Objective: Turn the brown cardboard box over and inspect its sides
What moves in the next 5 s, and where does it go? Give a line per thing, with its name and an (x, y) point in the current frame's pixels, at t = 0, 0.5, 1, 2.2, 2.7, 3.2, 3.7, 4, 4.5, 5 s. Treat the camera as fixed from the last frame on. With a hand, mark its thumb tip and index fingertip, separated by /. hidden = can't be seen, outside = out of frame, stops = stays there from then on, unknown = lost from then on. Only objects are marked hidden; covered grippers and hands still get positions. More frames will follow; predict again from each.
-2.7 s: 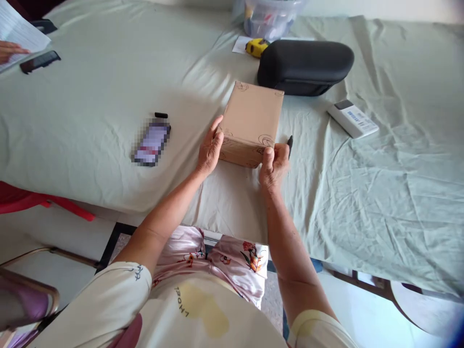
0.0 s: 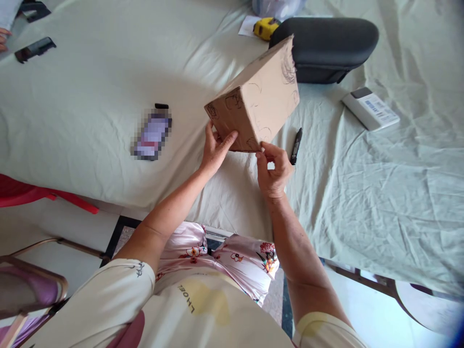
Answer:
brown cardboard box: (255, 99) (253, 97) hidden (280, 111) (265, 114) (257, 121) (250, 117) (254, 113) (261, 112) (262, 113)
right hand: (257, 153)/(259, 142) (245, 158)/(244, 147) (273, 148)/(287, 135) (269, 148)/(306, 121) (301, 148)/(310, 128) (298, 147)/(298, 125) (264, 158)/(295, 121) (266, 156)/(300, 121) (280, 155)/(311, 118) (283, 147)/(305, 118)

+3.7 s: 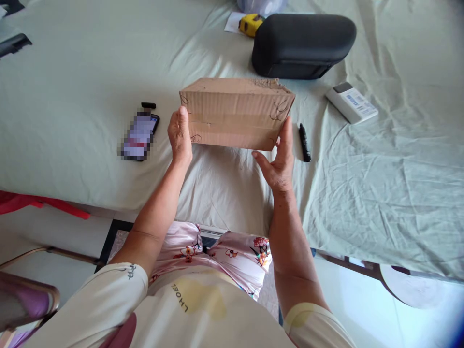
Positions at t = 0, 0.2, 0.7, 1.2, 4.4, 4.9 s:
brown cardboard box: (236, 113) (240, 109) (247, 108) stops
left hand: (179, 108)/(188, 111) (204, 119)/(191, 103) (215, 134)/(193, 103) (216, 133)/(194, 103) (214, 128)/(194, 102) (216, 128)/(197, 102)
right hand: (253, 153)/(280, 116) (254, 151)/(285, 116) (266, 150)/(295, 113) (269, 142)/(289, 113) unknown

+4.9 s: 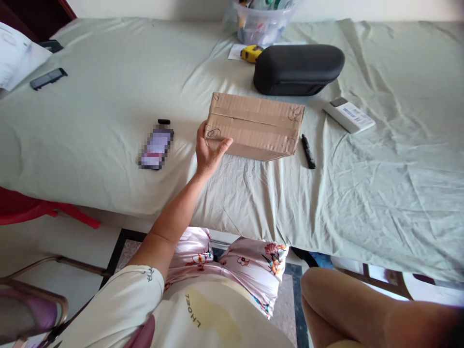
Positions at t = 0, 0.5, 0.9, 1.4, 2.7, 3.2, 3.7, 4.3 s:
brown cardboard box: (254, 126) (255, 125) (250, 127) (244, 126) (251, 126) (250, 126) (255, 125) (250, 126)
left hand: (226, 141)/(209, 119) (226, 142)/(208, 118) (223, 141)/(206, 121) (226, 141)/(210, 126) (234, 146)/(209, 124) (229, 143)/(211, 123) (249, 161)/(248, 144) (235, 151)/(237, 140)

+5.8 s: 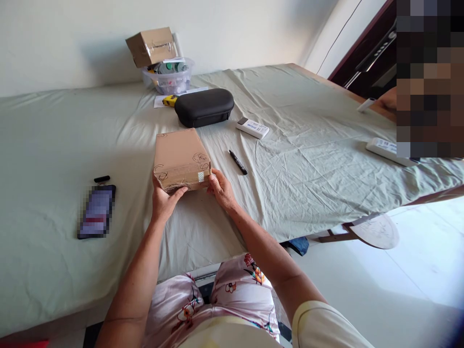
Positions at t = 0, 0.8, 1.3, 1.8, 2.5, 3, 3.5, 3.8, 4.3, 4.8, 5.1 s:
brown cardboard box: (182, 160) (182, 161) (181, 159) (181, 152) (184, 151) (180, 155) (181, 154) (188, 153) (185, 154) (181, 156) (182, 158)
left hand: (186, 185)/(162, 168) (187, 188)/(165, 171) (183, 187)/(163, 170) (175, 185)/(167, 176) (167, 183)/(156, 166) (164, 179)/(152, 169) unknown
right hand: (209, 174)/(203, 170) (193, 187)/(204, 167) (201, 184)/(201, 170) (205, 184)/(202, 170) (203, 184)/(206, 166) (208, 177)/(205, 172) (201, 186)/(200, 184) (197, 191)/(197, 189) (211, 176)/(212, 168) (210, 176)/(211, 171) (209, 177)/(211, 172)

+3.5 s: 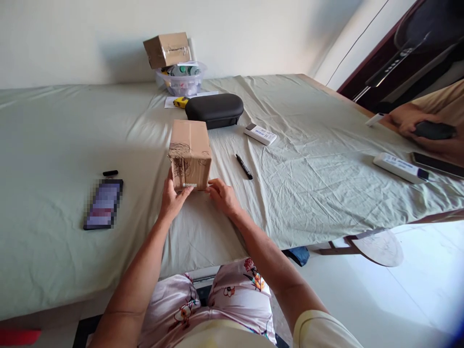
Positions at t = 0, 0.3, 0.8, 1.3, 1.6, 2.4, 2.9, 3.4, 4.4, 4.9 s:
right hand: (207, 187)/(206, 185) (203, 192)/(202, 190) (218, 178)/(219, 170) (217, 178)/(218, 173) (216, 179)/(217, 174) (214, 179)/(215, 176) (214, 180)/(214, 176) (212, 180)/(212, 176) (201, 188)/(210, 177) (209, 184)/(211, 174)

